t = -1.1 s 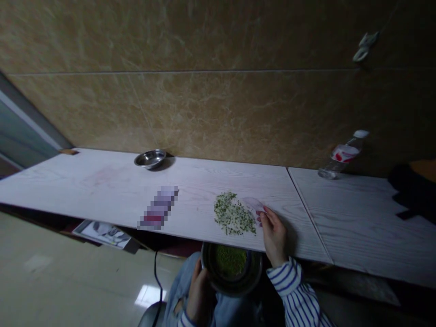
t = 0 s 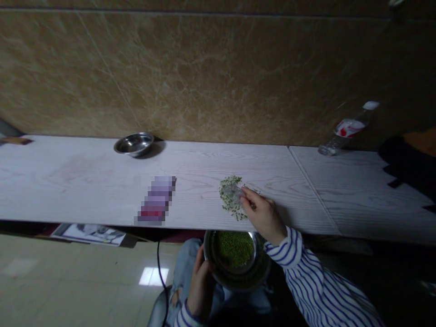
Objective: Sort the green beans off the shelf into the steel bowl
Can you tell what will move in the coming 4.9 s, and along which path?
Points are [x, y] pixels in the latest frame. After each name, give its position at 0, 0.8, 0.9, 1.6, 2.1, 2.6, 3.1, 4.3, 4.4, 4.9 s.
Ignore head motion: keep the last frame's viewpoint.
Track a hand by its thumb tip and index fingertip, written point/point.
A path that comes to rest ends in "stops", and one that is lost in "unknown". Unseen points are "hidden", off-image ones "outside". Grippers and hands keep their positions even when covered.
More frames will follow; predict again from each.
clear plastic protractor: [236, 193] [230, 201] [230, 201] [244, 191] [234, 209] [247, 195] [241, 201] [250, 218] stops
right hand: [244, 198]/[237, 189] [240, 207]/[232, 198] [238, 209]/[229, 199] [252, 199]/[246, 191] [246, 215]/[239, 207] [255, 201]/[249, 192] [251, 206]/[244, 199] [264, 225]/[254, 216] stops

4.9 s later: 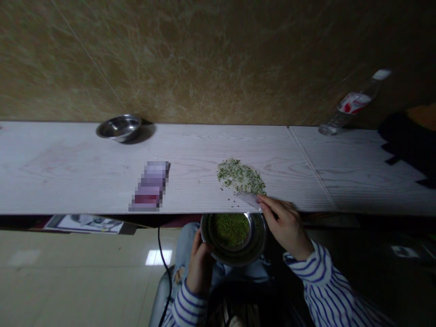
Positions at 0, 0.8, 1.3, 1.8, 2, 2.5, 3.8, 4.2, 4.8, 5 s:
large steel bowl of green beans: [233, 237] [227, 235] [227, 235] [222, 234] [220, 233] [225, 232] [223, 238] [231, 242] [242, 240] [243, 239]
clear plastic protractor: [249, 199] [241, 191] [240, 192] [232, 190] [232, 190] [238, 194] [244, 207] [266, 200] [274, 198] [269, 202]
left hand: [213, 242]/[210, 224] [206, 239]/[204, 223] [207, 241]/[204, 223] [201, 239]/[199, 222] [199, 239]/[197, 222] [203, 238]/[201, 222] [207, 249]/[204, 232] [212, 250]/[209, 235] [221, 244]/[218, 231] [221, 244]/[217, 230]
right hand: [264, 204]/[254, 197] [253, 196]/[246, 189] [252, 198]/[245, 191] [244, 193]/[236, 187] [244, 192]/[235, 187] [251, 199]/[242, 193] [259, 213]/[252, 206] [278, 208]/[274, 199] [287, 201]/[280, 196] [282, 200]/[273, 198]

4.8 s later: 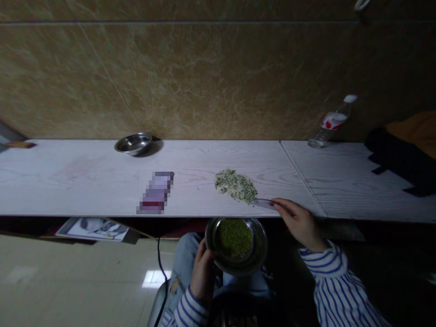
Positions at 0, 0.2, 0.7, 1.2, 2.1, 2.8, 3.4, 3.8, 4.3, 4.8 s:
large steel bowl of green beans: [236, 244] [237, 243] [241, 242] [242, 243] [248, 241] [250, 242] stops
clear plastic protractor: [264, 203] [259, 207] [246, 196] [267, 192] [271, 196] [272, 200] [267, 200] [266, 202] stops
left hand: [216, 247]/[214, 236] [216, 247]/[214, 235] [221, 245]/[219, 235] [223, 246]/[220, 235] [228, 244]/[224, 230] [230, 244]/[226, 230] [230, 244]/[226, 229] [231, 245]/[227, 230] [230, 246]/[225, 230] [233, 245]/[229, 230]
right hand: [275, 205]/[269, 202] [270, 204]/[263, 204] [256, 193]/[249, 192] [280, 192]/[273, 190] [284, 198]/[275, 196] [285, 202]/[276, 199] [280, 203]/[272, 200] [278, 205]/[270, 202] [275, 204]/[267, 200] [278, 208]/[271, 204]

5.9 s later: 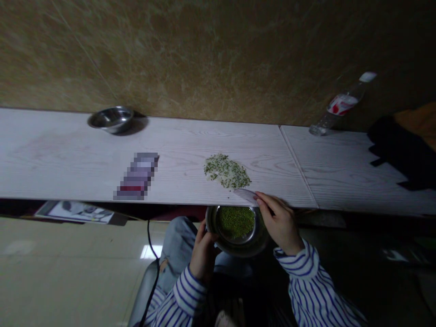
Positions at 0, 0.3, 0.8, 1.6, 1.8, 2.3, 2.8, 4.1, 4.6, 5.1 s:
large steel bowl of green beans: [238, 229] [236, 229] [231, 228] stops
clear plastic protractor: [247, 195] [242, 194] [231, 204] [251, 192] [257, 190] [253, 191] [250, 193] [247, 193] [248, 197] [244, 197]
left hand: [217, 233]/[214, 218] [215, 233]/[212, 217] [210, 233]/[208, 218] [209, 234]/[208, 218] [210, 233]/[208, 218] [209, 234]/[207, 219] [209, 235]/[207, 220] stops
right hand: [259, 201]/[251, 194] [255, 198]/[247, 192] [246, 207]/[236, 202] [265, 195]/[258, 191] [269, 194]/[262, 189] [265, 194]/[259, 189] [262, 197]/[256, 191] [258, 197]/[252, 191] stops

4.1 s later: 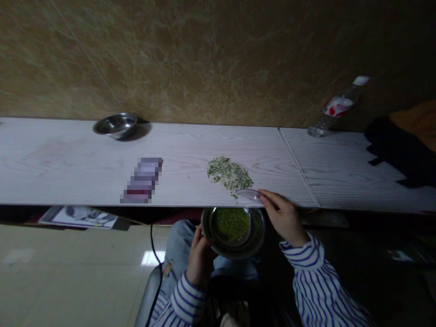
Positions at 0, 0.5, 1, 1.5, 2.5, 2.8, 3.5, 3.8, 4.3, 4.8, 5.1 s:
clear plastic protractor: [250, 194] [250, 198] [247, 198] [248, 200] [252, 197] [248, 197] [247, 197] [242, 197] stops
right hand: [261, 197]/[255, 192] [263, 200]/[256, 196] [260, 199]/[253, 195] [261, 201]/[253, 197] [263, 204]/[258, 196] [259, 201]/[253, 194] [258, 204]/[254, 197] [254, 204]/[248, 197] [256, 201]/[251, 194] [254, 201]/[250, 194] [252, 199]/[248, 192]

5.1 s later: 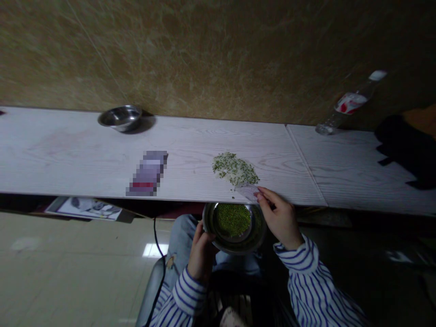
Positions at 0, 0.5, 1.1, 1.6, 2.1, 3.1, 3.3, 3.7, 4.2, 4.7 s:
clear plastic protractor: [248, 191] [248, 193] [254, 192] [250, 191] [246, 194] [244, 195] [241, 195] [245, 194] [250, 192] [248, 195]
right hand: [259, 196]/[255, 189] [259, 199]/[254, 191] [265, 199]/[261, 191] [260, 197]/[255, 189] [258, 198]/[253, 191] [256, 201]/[251, 194] [253, 203]/[248, 195] [257, 200]/[252, 193] [262, 197]/[257, 189] [260, 202]/[256, 195]

